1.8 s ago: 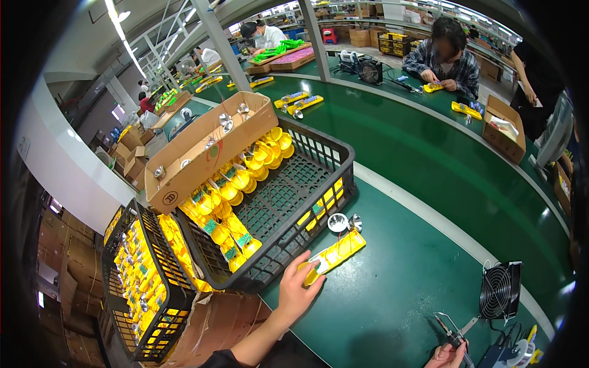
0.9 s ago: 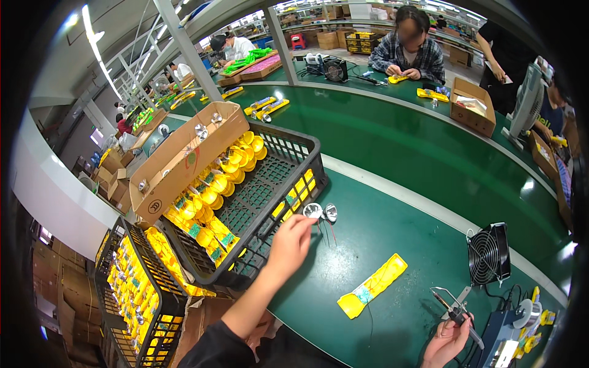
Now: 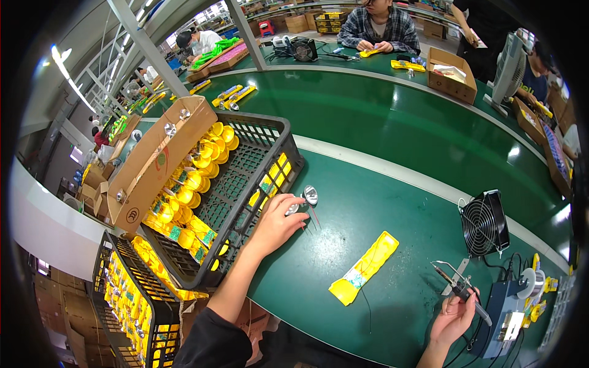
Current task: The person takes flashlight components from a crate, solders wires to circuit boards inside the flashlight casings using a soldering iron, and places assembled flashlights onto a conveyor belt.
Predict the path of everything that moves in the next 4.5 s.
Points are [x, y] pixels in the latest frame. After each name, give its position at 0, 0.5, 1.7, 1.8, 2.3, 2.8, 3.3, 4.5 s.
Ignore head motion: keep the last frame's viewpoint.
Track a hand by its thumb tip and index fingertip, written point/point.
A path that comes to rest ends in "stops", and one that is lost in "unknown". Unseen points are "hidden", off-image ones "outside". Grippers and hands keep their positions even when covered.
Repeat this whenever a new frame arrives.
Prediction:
soldering iron with solder feeder: [463, 292] [464, 292] [417, 305] [409, 308] [402, 306] [401, 305] [401, 306] [412, 304]
silver LED reflector with wires: [292, 210] [292, 214] hidden hidden hidden hidden hidden [312, 305]
left hand: [301, 224]/[304, 217] [303, 228]/[300, 225] [342, 298]/[340, 296] [343, 299]/[339, 296] [341, 302]/[339, 298] [342, 302]/[340, 298] [341, 302]/[340, 298] [329, 318]/[331, 312]
right hand: [475, 293]/[469, 289] [478, 294]/[474, 287] [426, 305]/[436, 303] [414, 310]/[427, 304] [406, 308]/[421, 303] [407, 305]/[419, 303] [408, 305]/[420, 304] [423, 304]/[428, 301]

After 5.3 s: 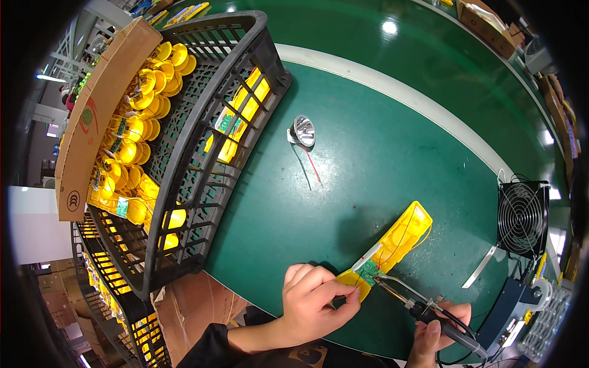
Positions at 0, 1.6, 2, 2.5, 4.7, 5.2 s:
soldering iron with solder feeder: [425, 314] [426, 315] [424, 315] [432, 318] hidden [485, 270]
yellow flashlight casing with circuit board: [257, 215] [386, 251] [386, 251] [383, 251] hidden hidden
left hand: [348, 289]/[347, 290] [350, 289]/[349, 291] [350, 288]/[349, 290] [347, 282]/[344, 280] [142, 331]/[132, 317] [95, 313]/[85, 303]
right hand: [432, 324]/[446, 310] [435, 326]/[447, 312] [431, 327]/[446, 312] [444, 331]/[452, 315] [493, 267]/[495, 248] [493, 273]/[489, 269]

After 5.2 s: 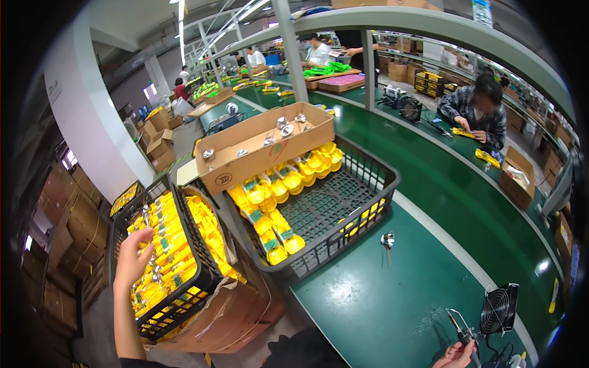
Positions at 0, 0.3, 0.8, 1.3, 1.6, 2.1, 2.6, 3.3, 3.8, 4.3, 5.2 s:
soldering iron with solder feeder: [466, 339] [460, 343] [457, 345] [468, 346] [468, 345] [466, 346] [437, 356] [414, 355] stops
yellow flashlight casing with circuit board: [363, 217] [363, 217] [342, 155] [401, 310] stops
silver LED reflector with wires: [387, 240] [387, 240] [387, 240] [387, 240] [390, 238] [375, 278] hidden hidden hidden hidden hidden
left hand: [152, 247]/[150, 233] [342, 211]/[343, 201] [336, 172]/[331, 163] [396, 321]/[395, 300] [371, 249]/[382, 249] [368, 290]/[369, 287] [364, 324]/[370, 320] [370, 333]/[372, 330] unknown
right hand: [472, 340]/[469, 339] [464, 339]/[464, 337] [459, 341]/[459, 342] [476, 353]/[474, 349] [476, 350]/[474, 346] [476, 351]/[474, 347] [445, 357]/[446, 359] [418, 357]/[426, 359] stops

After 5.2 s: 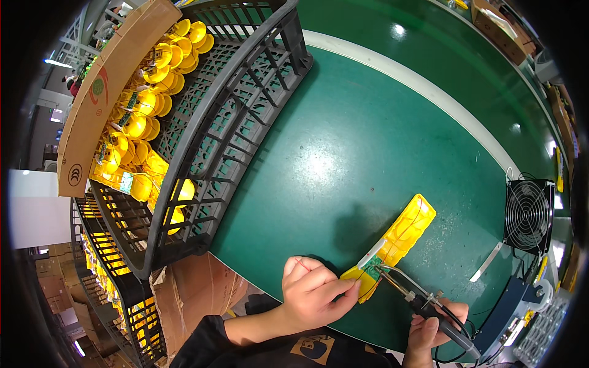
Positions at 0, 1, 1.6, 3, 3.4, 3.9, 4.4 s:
soldering iron with solder feeder: [423, 306] [437, 309] [427, 310] [423, 309] [435, 312] [446, 310] [426, 304]
right hand: [433, 319]/[442, 305] [450, 322]/[453, 307] [438, 323]/[445, 308] [429, 323]/[441, 309] [448, 325]/[453, 310] [459, 322]/[461, 310] [437, 316]/[443, 302]

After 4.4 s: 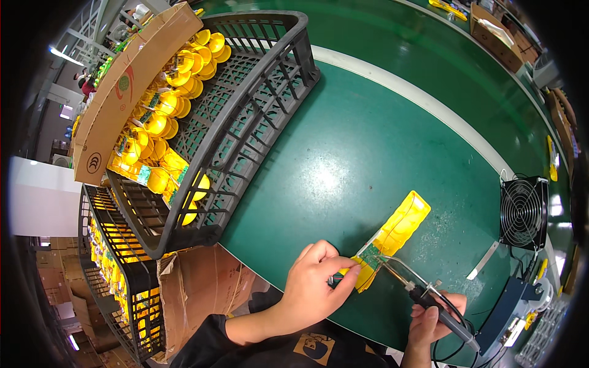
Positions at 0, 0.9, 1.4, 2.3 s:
soldering iron with solder feeder: [423, 297] [419, 296] [418, 296] [435, 302]
right hand: [434, 307]/[440, 297] [425, 307]/[438, 296] [428, 307]/[438, 296] [447, 314]/[450, 302]

